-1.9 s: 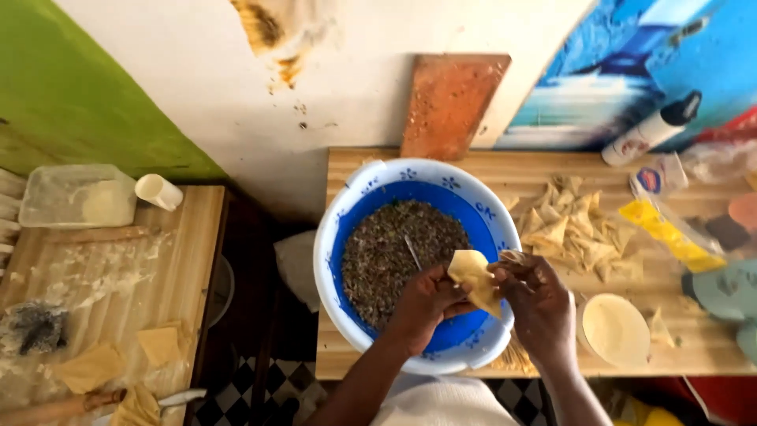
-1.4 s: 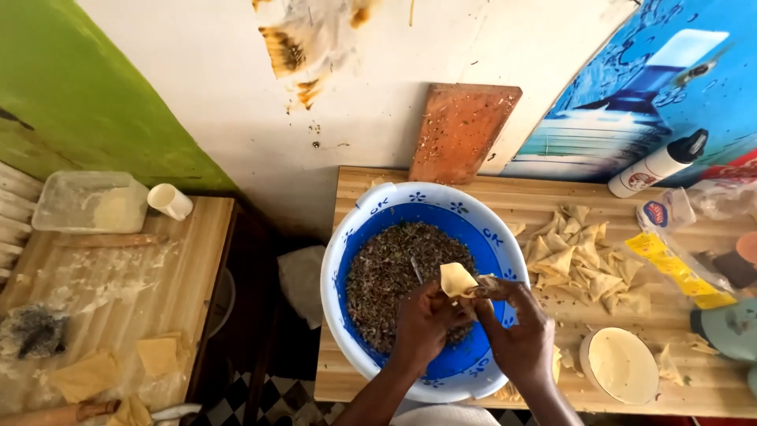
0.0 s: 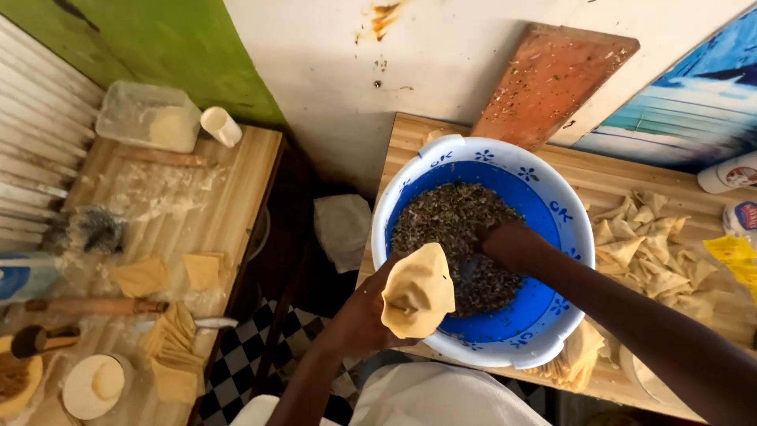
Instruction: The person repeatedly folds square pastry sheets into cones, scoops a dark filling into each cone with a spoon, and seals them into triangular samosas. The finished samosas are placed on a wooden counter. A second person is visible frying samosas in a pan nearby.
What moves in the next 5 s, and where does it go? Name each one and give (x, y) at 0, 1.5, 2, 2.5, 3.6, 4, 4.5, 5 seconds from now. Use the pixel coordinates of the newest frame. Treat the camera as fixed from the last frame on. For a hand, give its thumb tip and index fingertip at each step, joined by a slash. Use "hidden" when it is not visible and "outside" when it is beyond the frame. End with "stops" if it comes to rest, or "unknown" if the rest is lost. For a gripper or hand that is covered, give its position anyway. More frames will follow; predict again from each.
pastry sheet folded into a samosa: (418, 291) (461, 279) (477, 275) (537, 317) (534, 322) (643, 344) (600, 299) (578, 304)
metal spoon: (471, 267) hidden (526, 286) (484, 251) stops
left hand: (420, 342)/(407, 252) (451, 325)/(449, 240) (475, 320)/(469, 236) (530, 363)/(524, 273) (546, 348)/(557, 318) (665, 309)/(673, 295) (599, 310)/(594, 291) (587, 313)/(583, 291)
right hand: (494, 254)/(484, 246) (494, 301)/(482, 291) (588, 315)/(579, 291) (558, 285)/(576, 249) (570, 343)/(579, 307) (621, 349)/(661, 318) (638, 398)/(667, 372) (661, 367)/(690, 369)

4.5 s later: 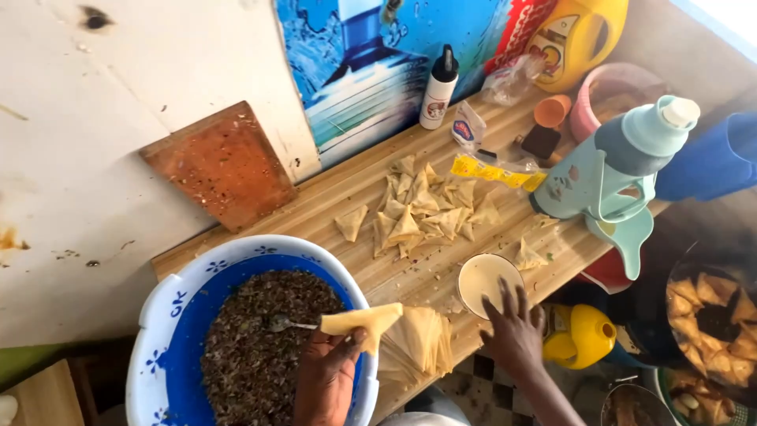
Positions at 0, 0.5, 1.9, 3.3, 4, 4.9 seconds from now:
pastry sheet folded into a samosa: (361, 323) (337, 352) (443, 308) hidden hidden hidden
pastry sheet folded into a samosa: hidden hidden hidden (360, 362) hidden (349, 398)
left hand: (362, 336)/(356, 317) (345, 357)/(338, 333) (445, 323)/(438, 309) (362, 381)/(369, 352) (360, 366)/(353, 344) (347, 365)/(336, 363)
right hand: (482, 334)/(485, 296) (468, 305)/(487, 287) (452, 346)/(470, 307) (390, 351)/(387, 321) (347, 361)/(346, 333) (362, 408)/(356, 345)

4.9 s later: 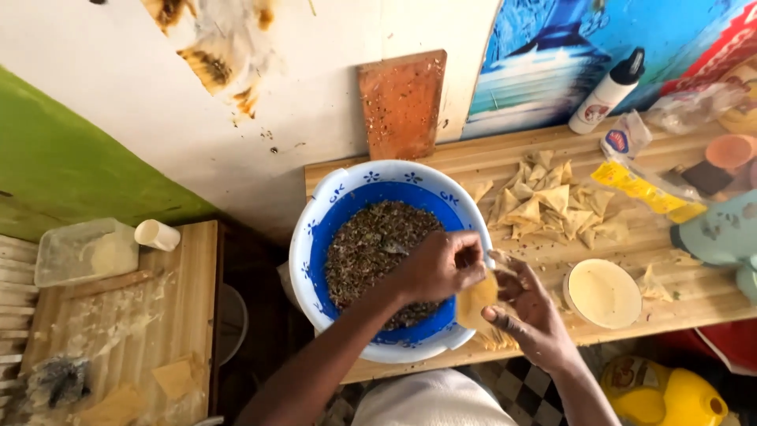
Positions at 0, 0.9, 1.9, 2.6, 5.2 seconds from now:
pastry sheet folded into a samosa: (475, 299) (437, 272) (320, 317) (379, 288) hidden
metal spoon: (399, 250) (399, 250) hidden (416, 283) hidden
left hand: (484, 272)/(473, 269) (455, 353)/(442, 242) (329, 369)/(308, 279) (387, 332)/(365, 254) unknown
right hand: (487, 309)/(493, 263) (453, 237)/(454, 212) (443, 298)/(439, 295) (451, 308)/(440, 284) (575, 346)/(579, 329)

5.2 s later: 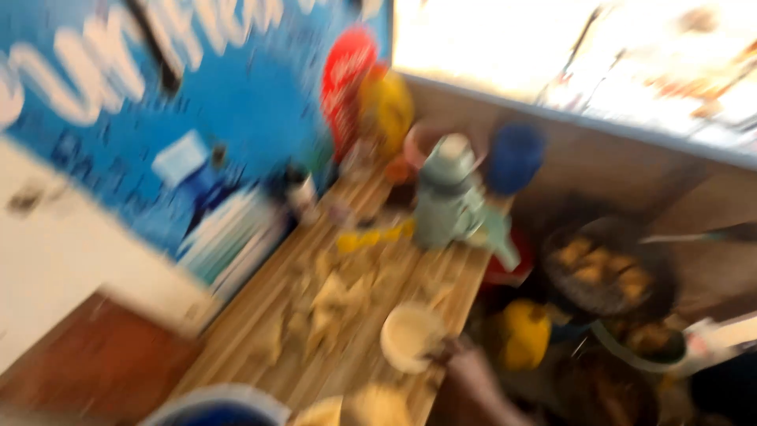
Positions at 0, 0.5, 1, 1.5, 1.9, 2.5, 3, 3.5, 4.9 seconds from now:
pastry sheet folded into a samosa: hidden outside outside outside (376, 381) (362, 250) hidden hidden hidden
right hand: (436, 373)/(428, 356) (414, 363)/(414, 335) (390, 371)/(382, 345) outside (393, 401)/(392, 346) (465, 336)/(461, 304) (447, 352)/(443, 318) outside/(436, 411) (618, 356)/(608, 317)

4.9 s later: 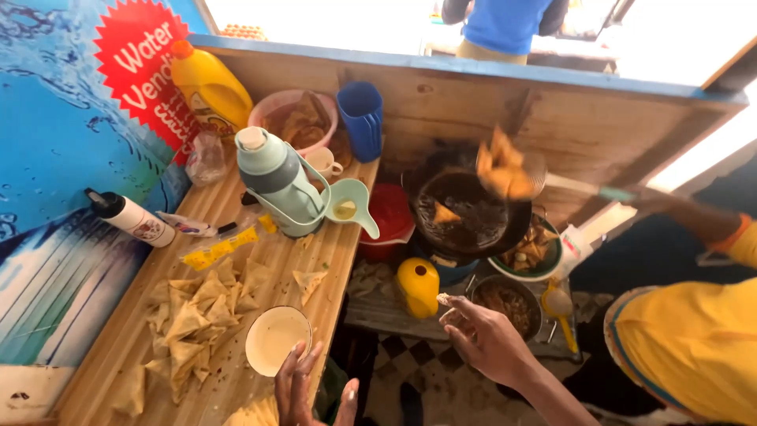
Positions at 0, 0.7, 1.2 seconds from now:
left hand: (353, 383)/(316, 350) (364, 387)/(336, 349) (356, 392)/(330, 360)
right hand: (448, 332)/(437, 294) (434, 339)/(434, 298) (401, 329)/(408, 285)

